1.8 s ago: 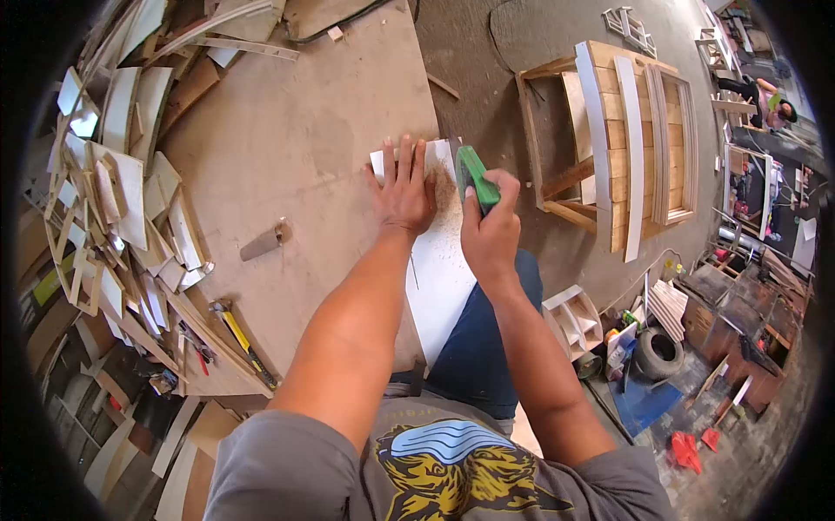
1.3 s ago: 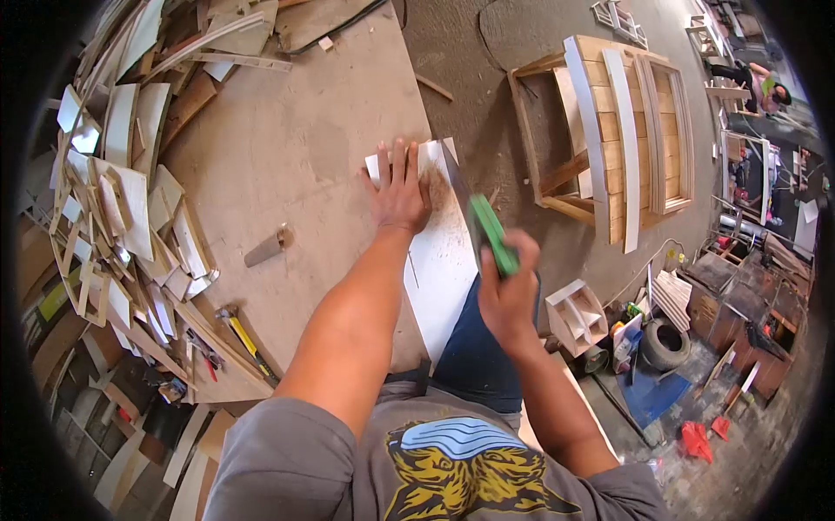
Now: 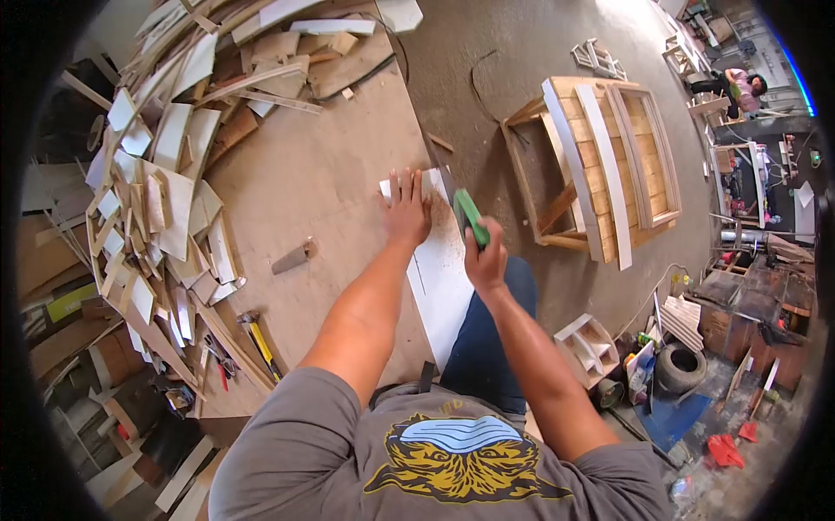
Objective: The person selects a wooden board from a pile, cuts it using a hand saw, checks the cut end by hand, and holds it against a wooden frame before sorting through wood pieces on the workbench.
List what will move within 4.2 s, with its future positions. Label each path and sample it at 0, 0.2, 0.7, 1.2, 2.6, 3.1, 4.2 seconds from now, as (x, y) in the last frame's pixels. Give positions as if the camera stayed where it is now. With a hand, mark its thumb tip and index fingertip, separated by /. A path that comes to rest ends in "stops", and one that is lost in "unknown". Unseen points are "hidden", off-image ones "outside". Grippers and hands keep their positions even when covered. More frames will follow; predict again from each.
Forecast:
hand saw with green handle: (462, 206) (464, 218) (434, 211) (344, 260) (345, 278) stops
white laminated board: (434, 267) (432, 265) (427, 258) (427, 258) (448, 295) (456, 310) (468, 363)
right hand: (468, 232)/(483, 219) (472, 253)/(487, 241) (443, 278)/(447, 262) (377, 359)/(363, 347) (457, 365)/(454, 332) (486, 373)/(496, 366) (521, 395)/(514, 395)

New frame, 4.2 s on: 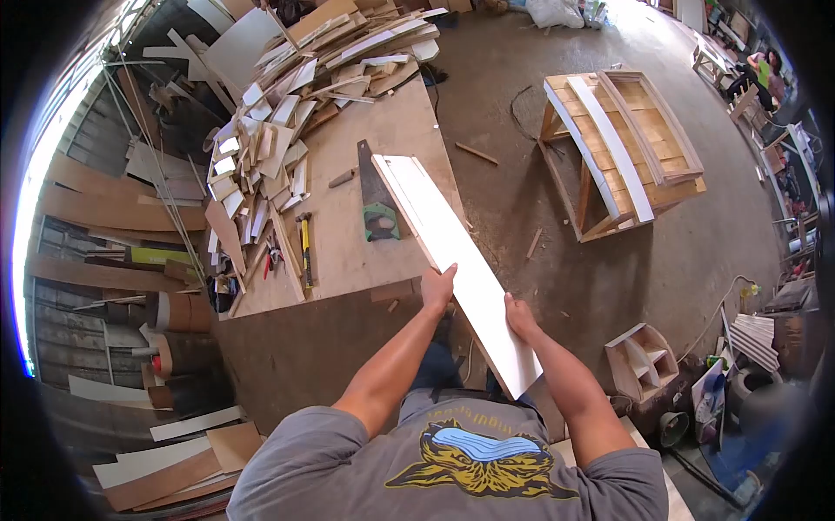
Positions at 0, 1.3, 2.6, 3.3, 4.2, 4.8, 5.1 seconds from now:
white laminated board: (459, 264) (310, 152) (307, 153) (318, 162) (350, 280) (361, 292) (358, 307)
left hand: (454, 266)/(445, 272) (219, 185)/(242, 168) (185, 184)/(193, 143) (154, 131)/(184, 144) (169, 408)/(209, 329) (204, 385)/(229, 346) (217, 391)/(233, 360)
right hand: (506, 295)/(507, 310) (419, 209)/(423, 211) (243, 102)/(255, 74) (301, 107)/(307, 76) (296, 421)/(294, 343) (319, 421)/(316, 367) (323, 436)/(322, 379)

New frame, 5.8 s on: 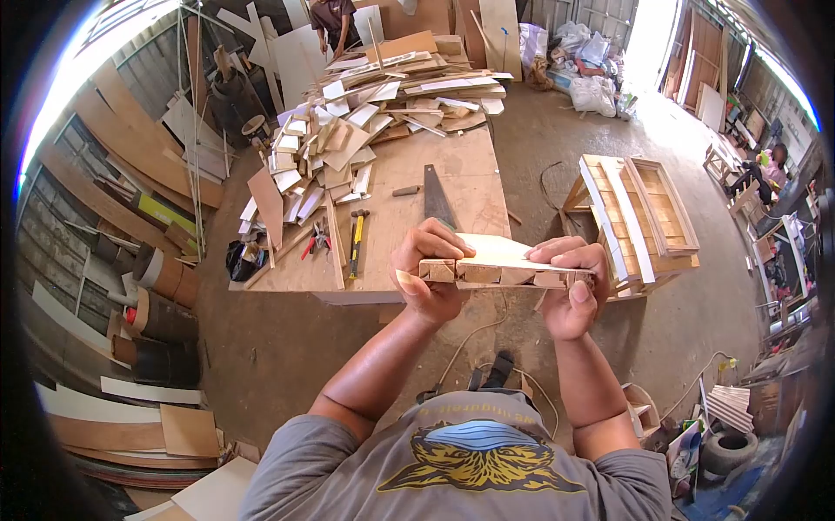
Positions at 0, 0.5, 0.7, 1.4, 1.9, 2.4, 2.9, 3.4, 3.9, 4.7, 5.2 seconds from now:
white laminated board: (498, 263) (512, 257) (514, 219) (513, 183) (519, 177) (517, 168) (514, 159) (507, 139) (523, 126) (520, 121) (509, 127)
left hand: (399, 286)/(453, 251) (412, 264)/(462, 238) (411, 196)/(461, 185) (463, 138)/(467, 130) (466, 140)/(464, 137) (445, 133)/(461, 129) (444, 110)/(463, 113) (444, 77)/(460, 92) (443, 68)/(456, 91) (441, 73)/(454, 88) (446, 77)/(458, 90)
right hand: (581, 286)/(558, 260) (584, 270)/(565, 247) (585, 211)/(567, 197) (579, 156)/(565, 152) (585, 158)/(569, 153) (586, 145)/(567, 140) (580, 127)/(567, 118) (544, 148)/(549, 137) (562, 110)/(587, 96) (558, 99)/(583, 88) (519, 104)/(544, 84)

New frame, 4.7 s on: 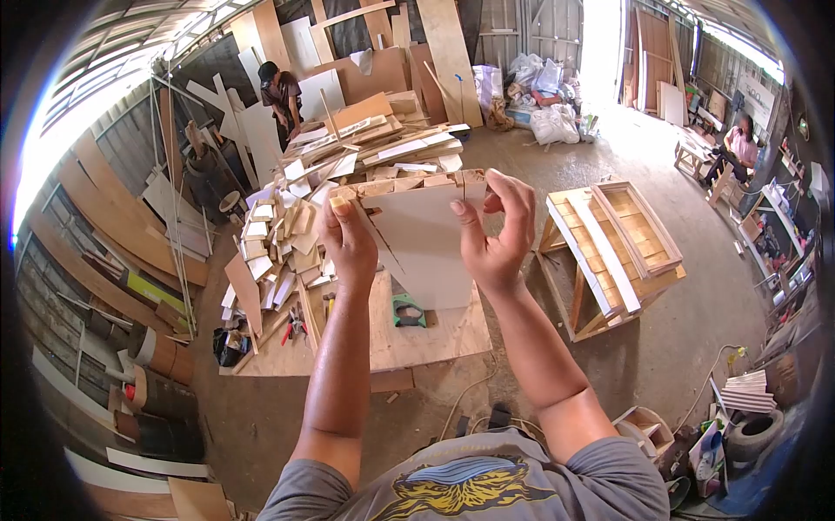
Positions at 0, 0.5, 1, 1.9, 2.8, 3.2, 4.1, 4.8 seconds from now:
white laminated board: (420, 234) (407, 245) (396, 254) (415, 245) (419, 272) (424, 293) (431, 323) (423, 299)
left hand: (334, 200)/(357, 205) (338, 205)/(361, 206) (337, 211)/(359, 208) (330, 204)/(351, 211) (381, 247)/(368, 243) (380, 276)/(368, 265) (365, 330)/(371, 295) (349, 303)/(352, 275)
right hand: (459, 199)/(482, 182) (412, 220)/(430, 196) (388, 221)/(422, 200) (476, 202)/(479, 181) (496, 245)/(474, 231) (527, 267)/(494, 240) (502, 321)/(482, 295) (495, 290)/(473, 267)

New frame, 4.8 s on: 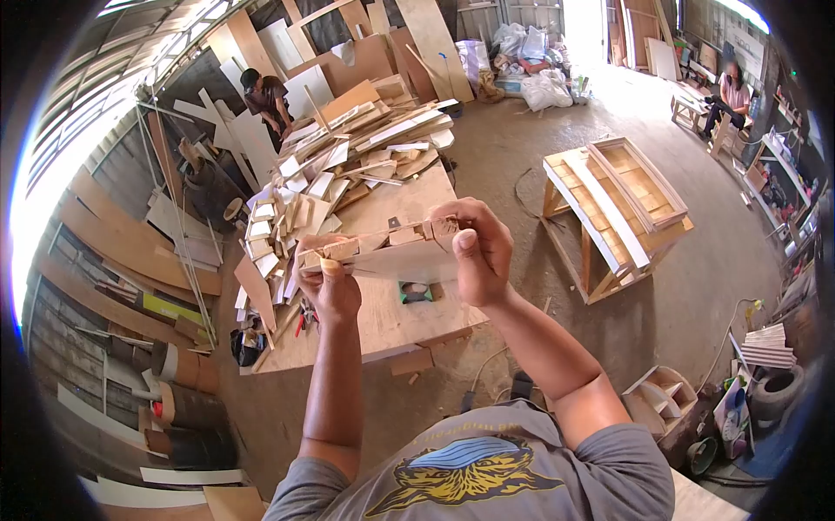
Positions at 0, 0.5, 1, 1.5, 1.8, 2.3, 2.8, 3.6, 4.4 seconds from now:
white laminated board: (394, 254) (493, 166) (520, 145) (501, 116) (492, 118) (473, 127) (461, 128) (407, 158) (389, 180)
left hand: (325, 266)/(332, 243) (488, 150)/(467, 130) (488, 202)/(478, 195) (482, 159)/(470, 162) (480, 144)/(467, 147) (462, 136)/(458, 151) (449, 133)/(448, 154) (395, 164)/(401, 179) (375, 181)/(385, 193)
right hand: (458, 233)/(439, 217) (538, 155)/(539, 145) (564, 121)/(559, 115) (530, 102)/(526, 102) (524, 106)/(522, 109) (497, 117)/(494, 122) (476, 120)/(476, 124) (417, 134)/(414, 138) (414, 113)/(409, 110)

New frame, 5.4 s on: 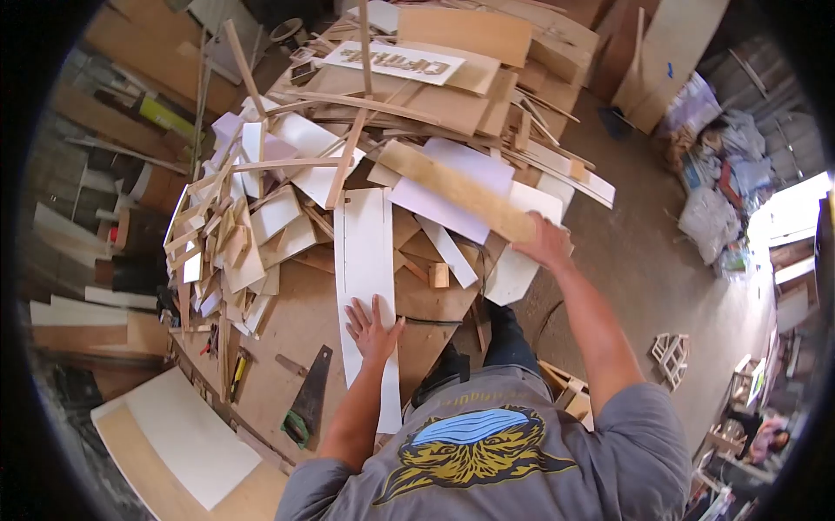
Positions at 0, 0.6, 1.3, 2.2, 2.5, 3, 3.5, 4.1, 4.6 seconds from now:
tan wooden plank: (463, 194) (538, 331) (548, 481) (561, 470) (560, 471) (560, 470) (568, 466) (566, 503) (543, 511)
left hand: (403, 324)/(373, 297) (515, 305)/(518, 301) (580, 465)/(577, 460) (595, 454)/(588, 449) (593, 456)/(587, 450) (595, 454)/(586, 447) (617, 454)/(609, 448) (604, 510)/(594, 513) outside/(575, 517)
right hand: (516, 249)/(533, 215) (538, 412)/(568, 397) (505, 520)/outside (529, 517)/(527, 516) (527, 516)/(527, 516) (527, 517)/(525, 516) (525, 511)/(524, 517) outside outside

